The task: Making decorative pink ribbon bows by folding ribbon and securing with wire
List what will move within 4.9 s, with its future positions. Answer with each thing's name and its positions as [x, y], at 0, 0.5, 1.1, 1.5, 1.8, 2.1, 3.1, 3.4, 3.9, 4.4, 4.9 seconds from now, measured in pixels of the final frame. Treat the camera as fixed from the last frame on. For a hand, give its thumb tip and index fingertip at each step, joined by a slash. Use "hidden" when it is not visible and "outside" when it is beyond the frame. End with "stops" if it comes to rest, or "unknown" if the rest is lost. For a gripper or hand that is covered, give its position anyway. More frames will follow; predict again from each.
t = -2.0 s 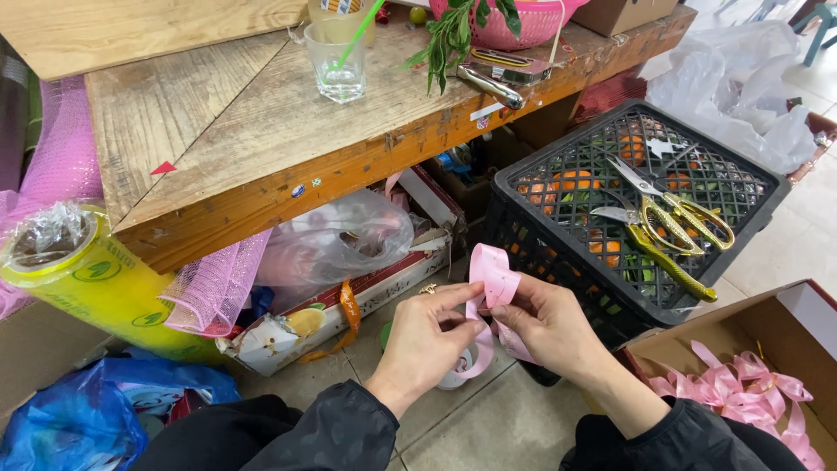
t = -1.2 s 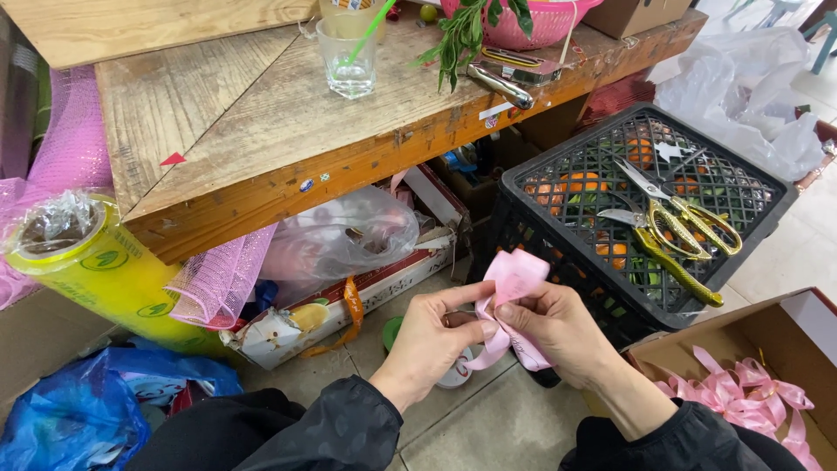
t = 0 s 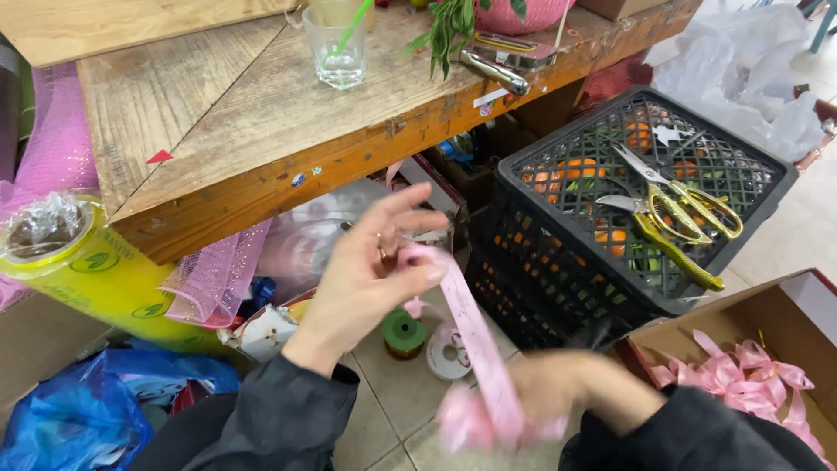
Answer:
pink ribbon bow: [481, 392] [533, 311] [480, 313] [498, 299] [501, 302] [492, 306] [505, 312] [528, 329] [517, 304] [502, 300] [499, 307]
left hand: [439, 277]/[432, 199] [432, 270]/[434, 320] [462, 270]/[465, 266] [458, 300]/[443, 276] [461, 312]/[472, 281] [471, 321]/[480, 282] [491, 324]/[479, 263] [482, 315]/[481, 288] [466, 309]/[454, 280] [474, 319]/[485, 286] [478, 324]/[484, 282]
right hand: [509, 421]/[508, 423] [514, 343]/[520, 355] [483, 347]/[466, 333] [492, 300]/[483, 295] [493, 301]/[484, 298] [490, 304]/[484, 296] [496, 303]/[484, 300] [518, 329]/[511, 332] [513, 312]/[499, 305] [507, 306]/[499, 299] [494, 307]/[489, 297]

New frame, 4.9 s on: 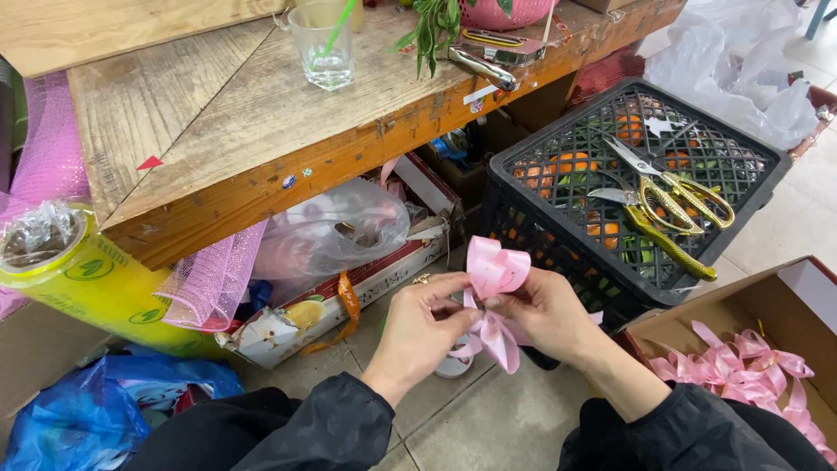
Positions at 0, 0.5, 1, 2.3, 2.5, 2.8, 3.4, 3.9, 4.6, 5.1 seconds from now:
pink ribbon bow: [493, 298] [507, 292] [490, 308] [474, 396] [461, 435] [475, 388] [497, 295] [498, 297] [493, 303] [492, 306]
left hand: [473, 316]/[478, 275] [471, 310]/[470, 268] [483, 322]/[497, 277] [495, 330]/[487, 376] [519, 333]/[520, 371] [485, 310]/[496, 300] [448, 296]/[433, 270] [461, 312]/[465, 272] [475, 322]/[470, 275] [483, 307]/[477, 270]
right hand: [489, 299]/[484, 289] [492, 288]/[489, 287] [476, 309]/[465, 305] [478, 426]/[464, 421] [474, 470]/[461, 465] [473, 412]/[450, 401] [490, 290]/[484, 285] [491, 297]/[481, 286] [473, 300]/[473, 292] [465, 304]/[460, 301]

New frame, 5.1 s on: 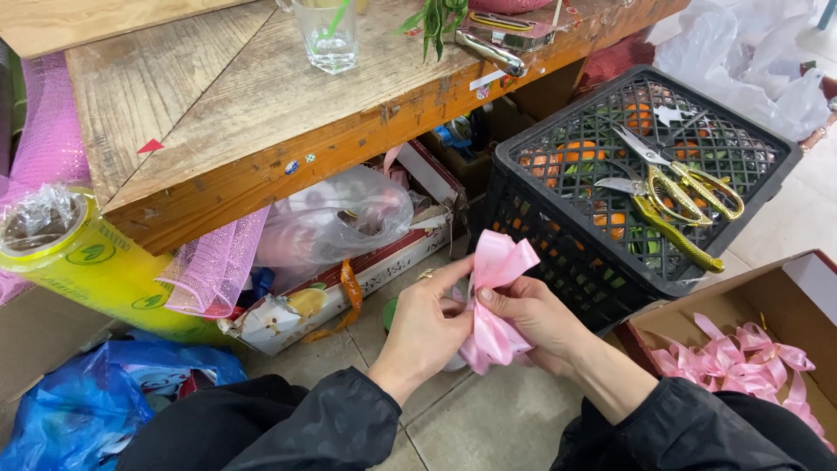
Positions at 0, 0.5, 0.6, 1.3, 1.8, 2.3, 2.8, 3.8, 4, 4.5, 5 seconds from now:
pink ribbon bow: [494, 298] [494, 282] [490, 282] [432, 265] [284, 283] [279, 262] [302, 251] [355, 225] [341, 221] [319, 221] [336, 221]
gold wire twist tie: hidden hidden hidden hidden hidden hidden [414, 214] [355, 228] [340, 221] [317, 224] [333, 225]
yellow-handled pruning shears: [655, 217] [655, 217] [655, 217] [655, 217] [655, 217] [655, 217] [655, 217] [647, 191] [658, 199] [568, 236] [469, 305]
gold-handled scissors: [672, 170] [672, 170] [672, 170] [672, 170] [672, 170] [672, 170] [672, 170] [664, 140] stops
left hand: [486, 299]/[480, 261] [482, 281]/[473, 285] [481, 281]/[469, 287] [408, 272]/[413, 269] [274, 284]/[279, 277] [266, 265]/[270, 263] [290, 247]/[294, 246] [349, 228]/[350, 222] [340, 226]/[342, 217] [317, 224]/[330, 209] [337, 224]/[342, 212]
right hand: [467, 295]/[462, 292] [472, 279]/[466, 274] [476, 279]/[467, 269] [434, 282]/[438, 255] [438, 262]/[439, 259] [412, 296]/[413, 292] [405, 261]/[407, 261] [626, 207]/[667, 163] [666, 221]/[649, 162] [600, 256]/[576, 235] [498, 312]/[493, 300]

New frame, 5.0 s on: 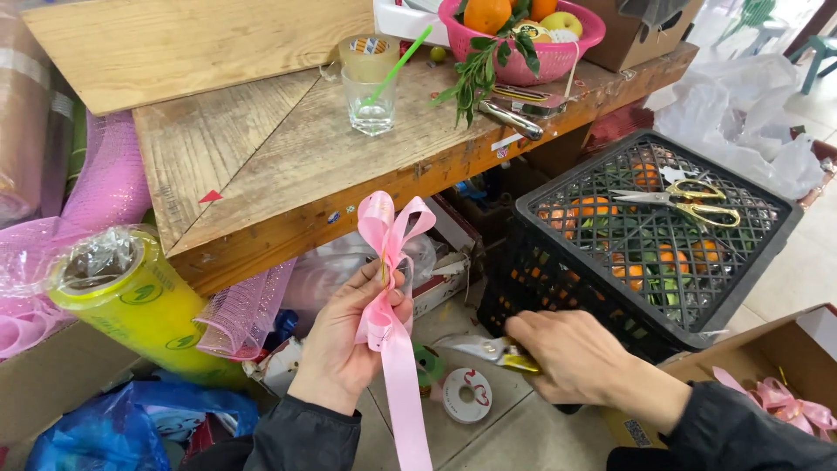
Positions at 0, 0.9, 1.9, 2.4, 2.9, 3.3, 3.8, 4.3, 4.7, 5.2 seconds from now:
pink ribbon bow: [387, 271] [443, 286] [463, 292] [490, 293] [502, 301] [494, 299] [493, 300] [505, 312] [521, 318] [561, 305]
gold wire twist tie: [385, 275] [495, 324] [481, 291] [467, 316] [502, 321] [497, 292] [509, 297] [523, 329] [527, 311] [548, 338]
yellow-handled pruning shears: [510, 355] [666, 254] stops
left hand: [388, 274]/[392, 262] [438, 289]/[439, 285] [460, 294]/[456, 289] [466, 300]/[470, 297] [478, 314]/[490, 296] [482, 294]/[485, 280] [486, 292]/[487, 280] [500, 305]/[504, 296] [516, 312]/[520, 303] [523, 331]/[547, 324]
right hand: [534, 362]/[528, 349] [522, 310]/[509, 311] [517, 293]/[503, 289] [485, 319]/[480, 294] [498, 318]/[482, 312] [524, 302]/[512, 289] [534, 310]/[525, 284] [535, 329]/[516, 328] [540, 319]/[536, 319] [533, 328]/[542, 322]

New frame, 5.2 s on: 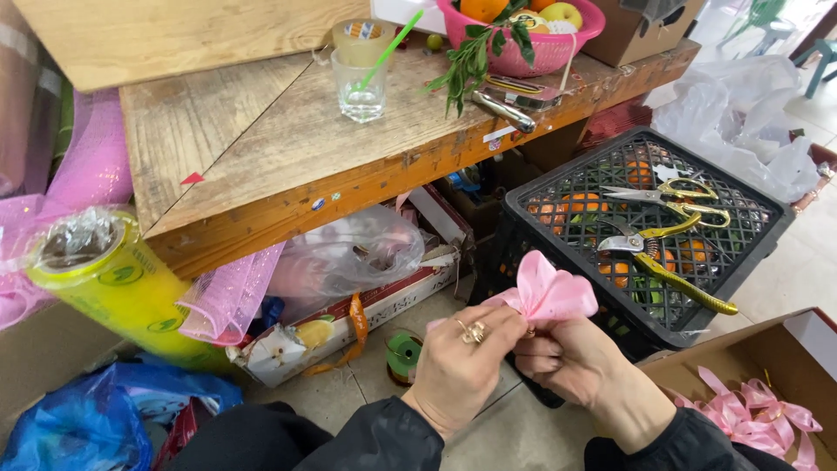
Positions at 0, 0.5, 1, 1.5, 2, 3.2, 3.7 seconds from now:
pink ribbon bow: [543, 298] [495, 298] [505, 309] [499, 310] [496, 312] [470, 305] [360, 270]
gold wire twist tie: [528, 331] [495, 294] [519, 330] [507, 320] [505, 304] [476, 302] [363, 259]
left hand: [500, 323]/[525, 316] [488, 303]/[486, 295] [506, 316]/[505, 310] [496, 314]/[496, 308] [494, 313]/[492, 307] [454, 310]/[462, 300] [347, 273]/[340, 263]
right hand: [517, 320]/[525, 314] [514, 313]/[521, 288] [516, 309]/[508, 310] [512, 314]/[510, 305] [525, 319]/[525, 293] [506, 313]/[505, 311] [383, 136]/[384, 139]

